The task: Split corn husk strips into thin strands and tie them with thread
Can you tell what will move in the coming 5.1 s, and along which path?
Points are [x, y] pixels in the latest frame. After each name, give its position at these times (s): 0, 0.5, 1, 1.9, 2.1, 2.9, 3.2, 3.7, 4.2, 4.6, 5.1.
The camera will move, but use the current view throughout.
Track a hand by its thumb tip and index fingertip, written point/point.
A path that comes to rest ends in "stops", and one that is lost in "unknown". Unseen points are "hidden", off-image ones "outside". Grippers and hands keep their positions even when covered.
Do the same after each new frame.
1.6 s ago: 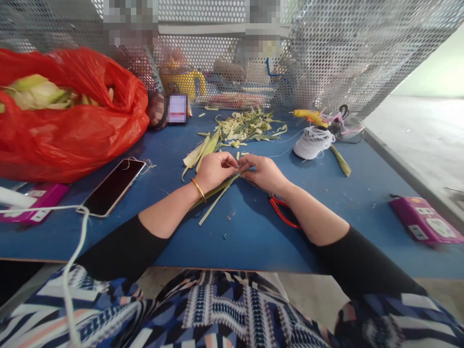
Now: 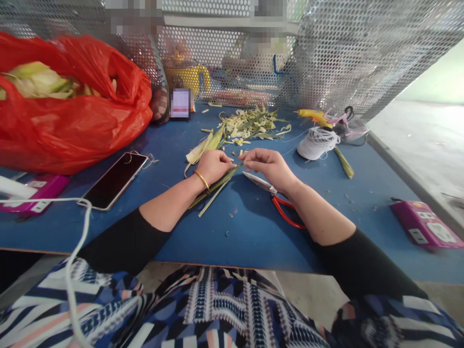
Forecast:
bunch of green corn husk strips: [221, 185] [231, 195] [230, 197] [218, 184] [217, 183] [215, 138] [215, 138] [217, 142] [218, 145] [211, 170] [210, 165]
red and yellow handled scissors: [276, 198] [276, 198] [276, 198] [276, 198] [276, 198] [283, 180] [259, 191] [257, 190] [262, 190] [266, 180] [254, 181]
left hand: [234, 166]/[228, 167] [241, 161]/[233, 162] [243, 157]/[234, 161] [249, 150]/[235, 161] [251, 152]/[236, 161] [233, 138]/[228, 145] [229, 138]/[227, 145] [227, 142]/[228, 150] [235, 147]/[232, 153] [238, 147]/[229, 149] [223, 129]/[221, 140]
right hand: [244, 166]/[246, 167] [240, 167]/[245, 167] [236, 168]/[240, 164] [241, 162]/[239, 166] [238, 167]/[233, 173] [272, 198]/[265, 179] [292, 173]/[254, 191] [280, 168]/[247, 188] [273, 165]/[251, 189] [275, 184]/[275, 180] [231, 130]/[234, 144]

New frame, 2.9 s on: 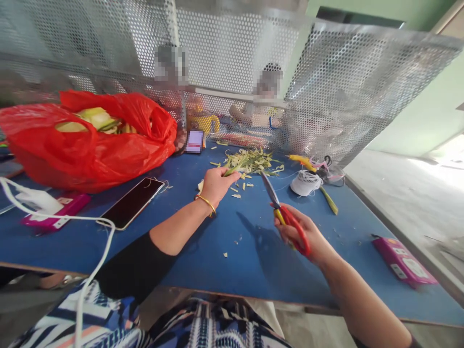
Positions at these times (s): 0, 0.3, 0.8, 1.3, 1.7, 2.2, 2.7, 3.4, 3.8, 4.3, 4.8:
bunch of green corn husk strips: [228, 174] [227, 174] [228, 177] [229, 179] [223, 199] [221, 194] [225, 194] [233, 192] [261, 173] [240, 177] [247, 180]
red and yellow handled scissors: [281, 211] [270, 216] [269, 216] [272, 215] [266, 210] [261, 210] stops
left hand: [241, 175]/[237, 180] [238, 174]/[236, 179] [236, 177]/[236, 183] [242, 182]/[239, 186] [245, 182]/[238, 183] [234, 167]/[232, 175] [227, 170]/[232, 168] unknown
right hand: [273, 226]/[266, 209] [289, 205]/[261, 218] [280, 202]/[255, 215] [275, 199]/[258, 216] [273, 215]/[272, 211] [239, 168]/[240, 178] [242, 183]/[240, 176] [232, 186]/[224, 186] [249, 176]/[252, 183] [246, 182]/[247, 185] [242, 185]/[248, 192]

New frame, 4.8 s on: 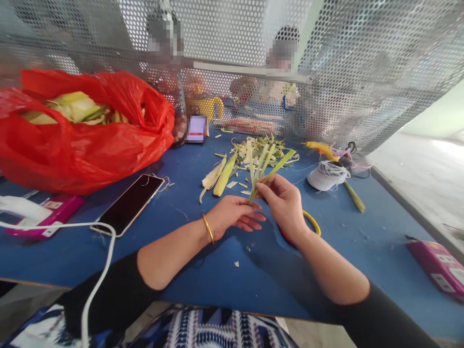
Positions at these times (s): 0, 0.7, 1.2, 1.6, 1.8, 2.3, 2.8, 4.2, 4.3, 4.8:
bunch of green corn husk strips: [262, 177] [264, 180] [243, 195] [241, 192] [252, 194] [236, 184] [242, 185] [228, 190] [228, 189] [237, 197]
left hand: [256, 208]/[262, 210] [248, 189]/[255, 196] [239, 188]/[244, 191] [241, 188]/[247, 191] [250, 191]/[256, 199] [236, 180]/[241, 182] [240, 182]/[248, 182] [232, 180]/[237, 177] [231, 179]/[237, 175] [241, 182]/[247, 188]
right hand: [257, 184]/[263, 192] [259, 188]/[255, 190] [242, 210]/[236, 214] [252, 191]/[252, 182] [257, 186]/[258, 191] [255, 182]/[262, 188] [284, 168]/[289, 166] [239, 209]/[236, 210] [234, 214]/[235, 211] [238, 211]/[232, 215]

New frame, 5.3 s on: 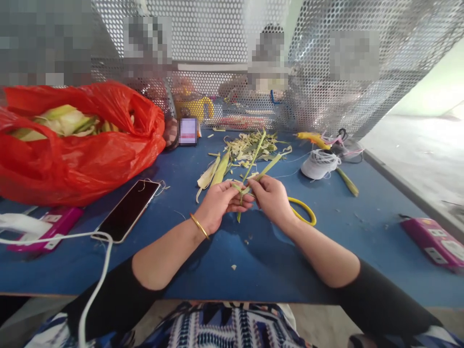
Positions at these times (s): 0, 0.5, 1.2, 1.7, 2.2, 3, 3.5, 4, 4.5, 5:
bunch of green corn husk strips: [245, 184] [250, 183] [236, 189] [248, 188] [243, 178] [242, 184] [247, 189] [243, 197] [241, 195] [243, 200]
left hand: [245, 184]/[247, 191] [248, 192]/[248, 189] [238, 182]/[235, 182] [261, 200]/[253, 203] [238, 178]/[233, 181] [247, 185]/[241, 190] [252, 191]/[256, 184] [251, 190]/[253, 189] [248, 191]/[253, 194] [250, 194]/[255, 192]
right hand: [247, 179]/[249, 191] [252, 183]/[258, 194] [240, 196]/[232, 198] [250, 185]/[252, 189] [249, 183]/[245, 185] [258, 169]/[254, 173] [290, 150]/[279, 152] [255, 187]/[259, 196] [252, 190]/[257, 199] [250, 193]/[257, 202]

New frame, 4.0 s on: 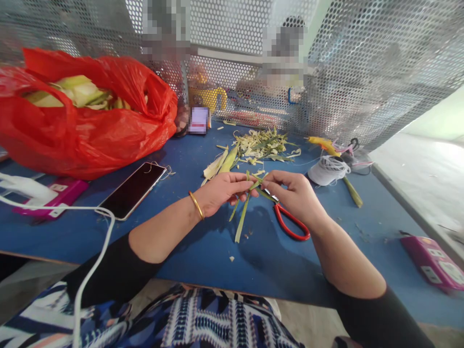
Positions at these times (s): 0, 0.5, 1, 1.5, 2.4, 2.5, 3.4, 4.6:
bunch of green corn husk strips: [250, 191] [248, 190] [249, 195] [244, 207] [257, 214] [257, 211] [247, 183] [240, 189]
left hand: [260, 186]/[260, 185] [255, 186]/[259, 190] [257, 190]/[262, 188] [260, 201]/[256, 211] [274, 211]/[269, 218] [271, 206]/[269, 212] [256, 177]/[257, 177] [250, 184]/[253, 186]
right hand: [264, 183]/[266, 193] [261, 186]/[264, 196] [257, 189]/[263, 199] [251, 186]/[251, 194] [279, 157]/[281, 168] [277, 157]/[278, 166] [266, 173]/[261, 177] [254, 190]/[240, 183]

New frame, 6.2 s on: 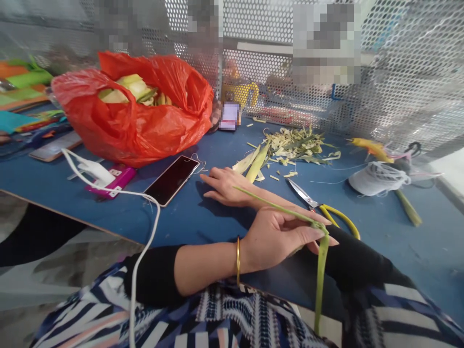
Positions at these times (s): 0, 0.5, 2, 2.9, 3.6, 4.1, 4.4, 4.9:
bunch of green corn husk strips: [320, 230] [311, 225] [297, 193] [297, 201] [290, 190] [288, 191] [303, 219] [306, 224]
left hand: [342, 232]/[332, 233] [341, 227]/[329, 231] [303, 175]/[310, 187] [306, 198]/[304, 202] [298, 183]/[294, 186] [302, 182]/[296, 191] [324, 213]/[311, 223] [322, 227]/[316, 232]
right hand: [203, 193]/[201, 177] [191, 193]/[196, 181] [330, 171]/[298, 178] [311, 181]/[301, 188] [293, 200]/[303, 214] [297, 195]/[303, 212] [300, 191]/[295, 196] [298, 191]/[300, 196]

